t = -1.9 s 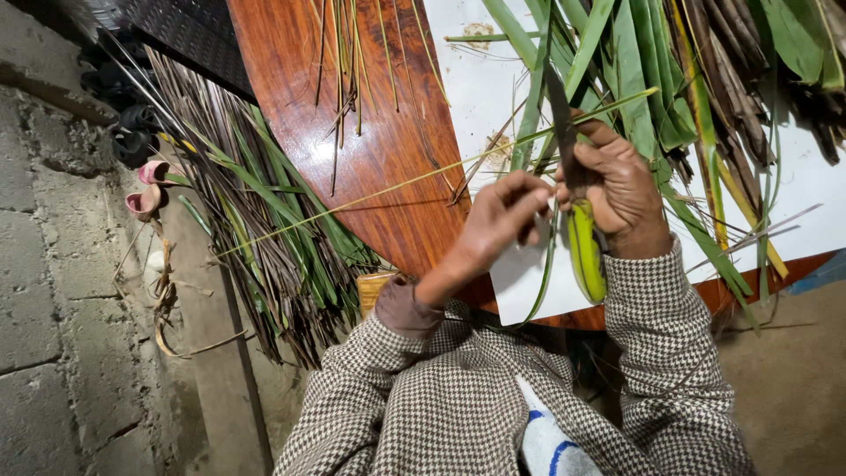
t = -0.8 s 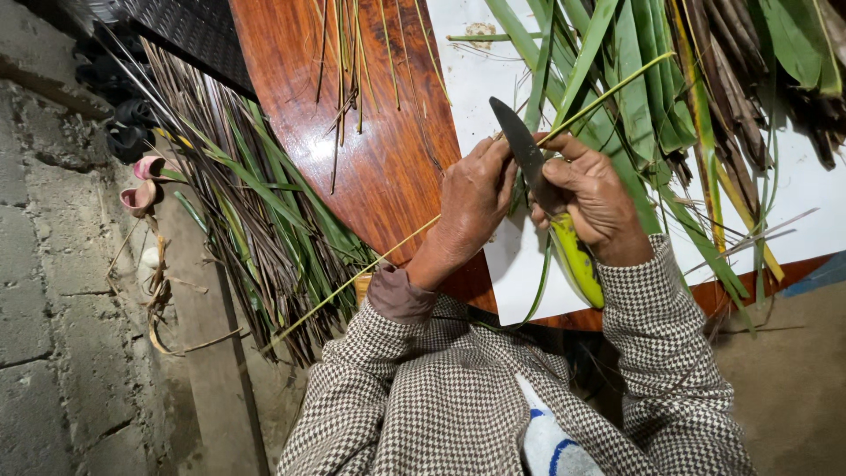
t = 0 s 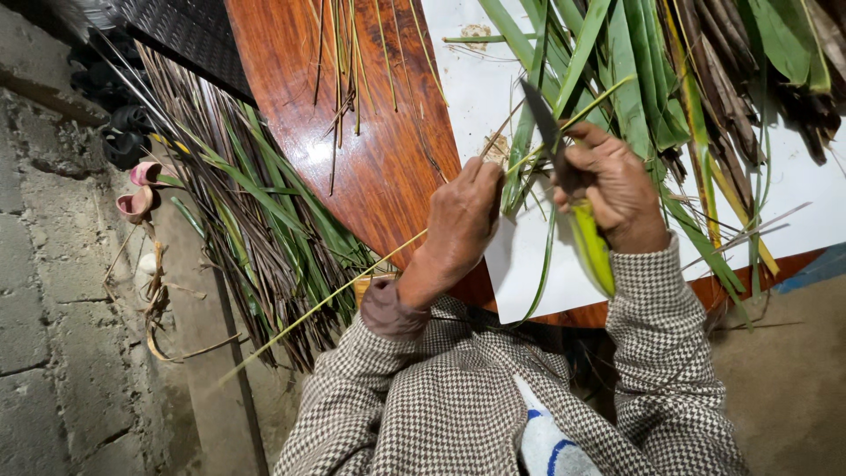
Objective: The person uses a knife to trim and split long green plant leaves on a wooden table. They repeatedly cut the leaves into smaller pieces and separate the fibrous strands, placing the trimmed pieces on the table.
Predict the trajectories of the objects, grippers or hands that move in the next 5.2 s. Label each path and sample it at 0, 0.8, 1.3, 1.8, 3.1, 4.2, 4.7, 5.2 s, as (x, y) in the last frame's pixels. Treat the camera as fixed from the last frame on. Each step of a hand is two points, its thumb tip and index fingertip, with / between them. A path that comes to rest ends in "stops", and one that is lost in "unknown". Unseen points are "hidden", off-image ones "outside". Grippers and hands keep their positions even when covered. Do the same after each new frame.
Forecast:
knife with yellow-green handle: (570, 189) (570, 191) (575, 186) (574, 183) (588, 179) (581, 197) (555, 209) (574, 197)
thin yellow-green leaf midrib: (436, 223) (399, 251) (392, 257) (393, 256) (394, 256) (433, 224) (453, 213) (439, 225)
left hand: (500, 185)/(496, 186) (478, 200)/(474, 200) (475, 208)/(475, 201) (477, 203)/(477, 200) (475, 206)/(477, 203) (494, 178)/(489, 178) (513, 167)/(511, 179) (500, 180)/(496, 196)
right hand: (568, 147)/(563, 129) (563, 144)/(589, 83) (578, 140)/(594, 89) (545, 160)/(602, 94) (561, 148)/(601, 79) (567, 156)/(554, 131) (537, 178)/(531, 147) (554, 170)/(554, 139)

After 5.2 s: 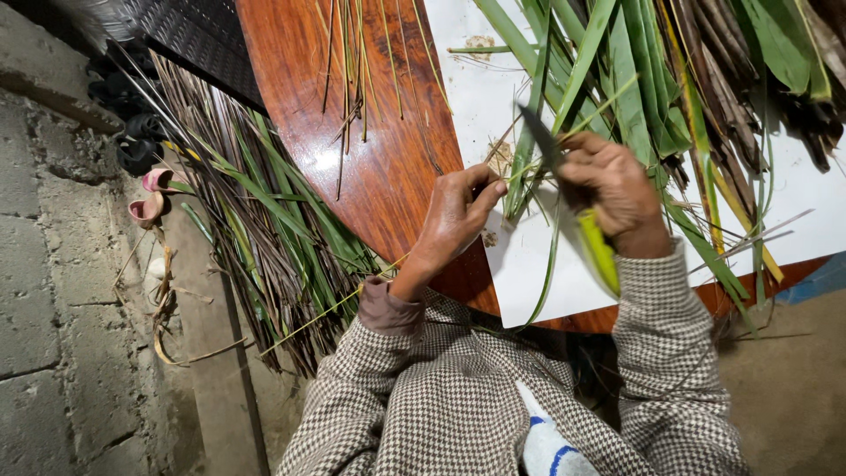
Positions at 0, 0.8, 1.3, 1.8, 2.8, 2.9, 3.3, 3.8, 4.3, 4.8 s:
knife with yellow-green handle: (576, 201) (596, 182) (594, 184) (649, 149) (593, 189) (601, 178) (610, 176) (595, 186) (595, 190) (591, 183)
thin yellow-green leaf midrib: (443, 229) (414, 244) (419, 244) (411, 243) (425, 234) (415, 242) (388, 245) (397, 123) (376, 35) (391, 44)
left hand: (504, 185)/(500, 200) (476, 206)/(474, 215) (479, 202)/(477, 213) (469, 202)/(469, 214) (491, 194)/(486, 197) (482, 198)/(480, 202) (442, 212)/(443, 202) (433, 119)/(432, 121) (383, 7)/outside (437, 79)/(438, 80)
right hand: (556, 175)/(556, 145) (582, 152)/(604, 108) (566, 157)/(606, 102) (641, 119)/(667, 82) (577, 159)/(585, 117) (587, 150)/(592, 110) (603, 139)/(620, 98) (583, 152)/(590, 107) (581, 163)/(588, 116) (583, 154)/(592, 121)

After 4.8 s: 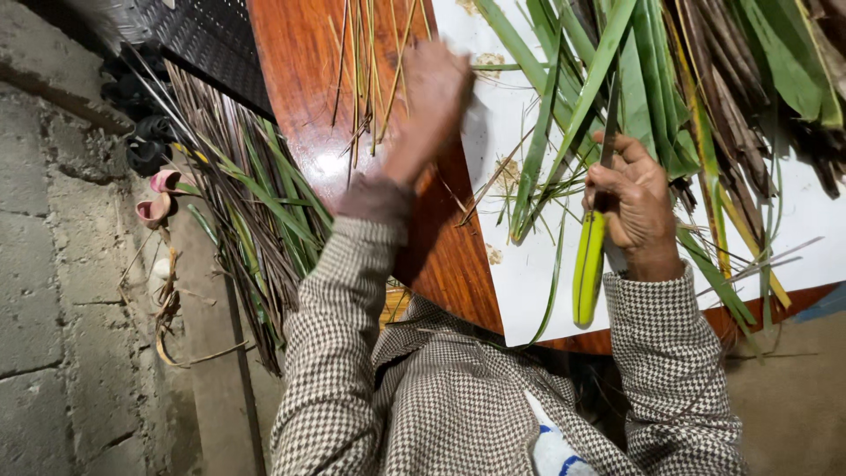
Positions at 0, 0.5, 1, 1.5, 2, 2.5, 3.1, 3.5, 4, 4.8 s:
knife with yellow-green handle: (598, 198) (611, 189) (625, 179) (625, 200) (649, 217) (666, 233) (737, 217) (701, 160) (707, 157) (660, 198)
split green leaf strips joined at the base: (571, 112) (579, 121) (569, 76) (636, 124) (685, 130) (706, 150) (762, 174) (721, 182) (720, 173) (720, 173)
left hand: (445, 90)/(447, 91) (592, 178)/(543, 155) (528, 162)/(533, 140) (561, 159)/(576, 160) (529, 140)/(518, 127) (424, 133)/(422, 112) (542, 184)/(557, 165) (554, 184)/(555, 167) (553, 183)/(555, 164) (550, 189)/(557, 165)
right hand: (590, 169)/(600, 137) (613, 149)/(638, 121) (639, 148)/(650, 133) (625, 172)/(633, 134) (647, 191)/(654, 161) (672, 202)/(679, 168) (738, 163)/(744, 148) (664, 131)/(692, 109) (666, 126)/(691, 97) (631, 175)/(646, 159)

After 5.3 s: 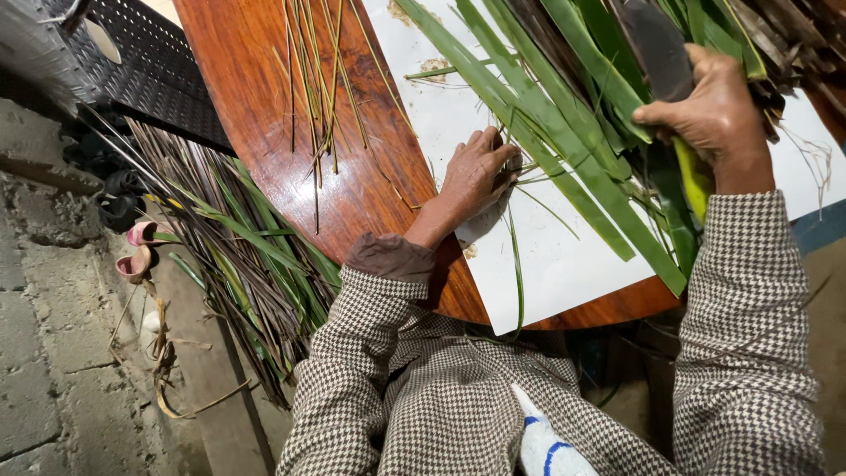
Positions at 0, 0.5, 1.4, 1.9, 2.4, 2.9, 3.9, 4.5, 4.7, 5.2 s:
knife with yellow-green handle: (679, 122) (581, 181) (544, 213) (568, 220) (544, 228) (529, 229) (538, 230) (540, 240) (539, 240) (528, 246)
long green palm leaf with midrib: (568, 143) (501, 66) (565, 48) (549, 53) (556, 64) (540, 68) (545, 111) (535, 109) (534, 109) (532, 96)
narrow folded green leaf blade: hidden (521, 77) (469, 80) stops
left hand: (515, 173)/(515, 151) (498, 117)/(515, 127) (488, 165)/(481, 142) (470, 127)/(466, 128) (470, 126)/(462, 129) (460, 128)/(456, 129) (471, 150)/(469, 141) (466, 141)/(462, 139) (466, 140)/(463, 139) (471, 136)/(464, 140)
right hand: (639, 114)/(658, 78) (522, 190)/(538, 148) (525, 165)/(525, 149) (541, 179)/(531, 154) (517, 186)/(505, 149) (505, 190)/(486, 127) (510, 184)/(496, 123) (509, 195)/(492, 137) (508, 195)/(492, 138) (504, 200)/(493, 141)

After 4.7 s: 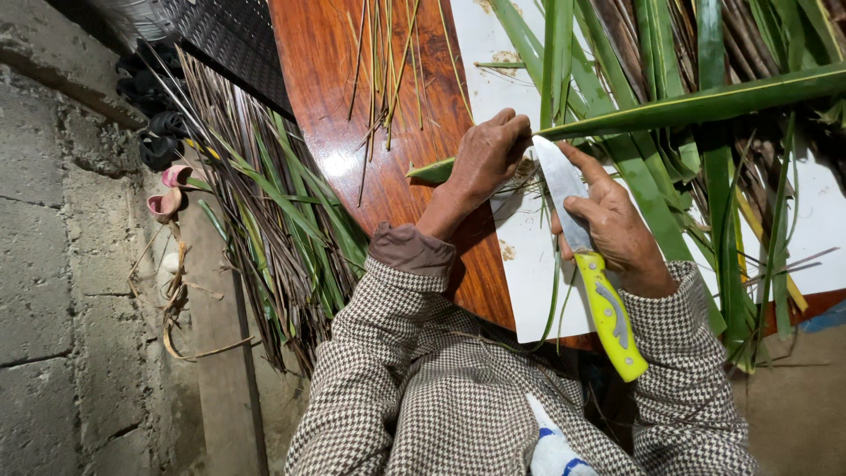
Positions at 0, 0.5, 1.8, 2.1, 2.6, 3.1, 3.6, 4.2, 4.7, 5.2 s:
knife with yellow-green handle: (588, 255) (575, 259) (585, 241) (589, 237) (629, 213) (577, 233) (578, 239) (608, 222) (569, 235) (569, 236)
long green palm leaf with midrib: (641, 116) (640, 102) (634, 110) (619, 120) (587, 135) (598, 132) (581, 137) (548, 153) (560, 143) (561, 144)
left hand: (528, 141)/(525, 139) (535, 137)/(527, 140) (528, 169)/(523, 164) (516, 179)/(514, 178) (429, 212)/(428, 208) (521, 164)/(526, 153) (535, 163)/(529, 162) (456, 190)/(455, 191) (513, 168)/(517, 155) (546, 157)/(541, 153)
right hand: (566, 203)/(561, 142) (560, 207)/(560, 146) (569, 185)/(565, 157) (571, 183)/(569, 159) (624, 157)/(623, 135) (576, 176)/(581, 153) (568, 184)/(573, 160) (608, 165)/(613, 138) (570, 180)/(575, 154) (571, 182)/(569, 161)

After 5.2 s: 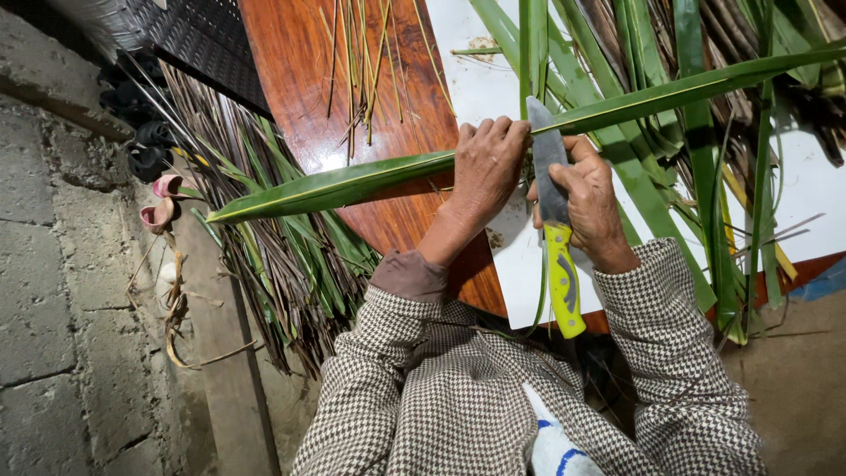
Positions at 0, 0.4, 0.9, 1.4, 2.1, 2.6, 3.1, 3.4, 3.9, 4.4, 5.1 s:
knife with yellow-green handle: (555, 219) (562, 223) (604, 197) (598, 196) (625, 176) (648, 174) (646, 173) (581, 209) (566, 226) (576, 211) (665, 170)
long green palm leaf with midrib: (542, 127) (540, 132) (501, 142) (497, 135) (475, 146) (446, 139) (436, 143) (465, 145) (447, 145) (529, 141) (561, 149)
left hand: (528, 142)/(523, 138) (525, 148)/(519, 147) (440, 167)/(442, 170) (449, 166)/(445, 168) (451, 158)/(444, 166) (433, 141)/(425, 152) (432, 145)/(432, 148) (480, 142)/(477, 145) (473, 120)/(469, 121) (544, 142)/(536, 141) (443, 196)/(429, 204)
right hand: (554, 166)/(551, 144) (556, 166)/(551, 146) (611, 139)/(609, 121) (611, 139)/(613, 120) (667, 133)/(673, 118) (696, 130)/(696, 116) (682, 131)/(700, 104) (578, 154)/(581, 134) (550, 178)/(536, 145) (569, 162)/(559, 126) (695, 114)/(696, 116)

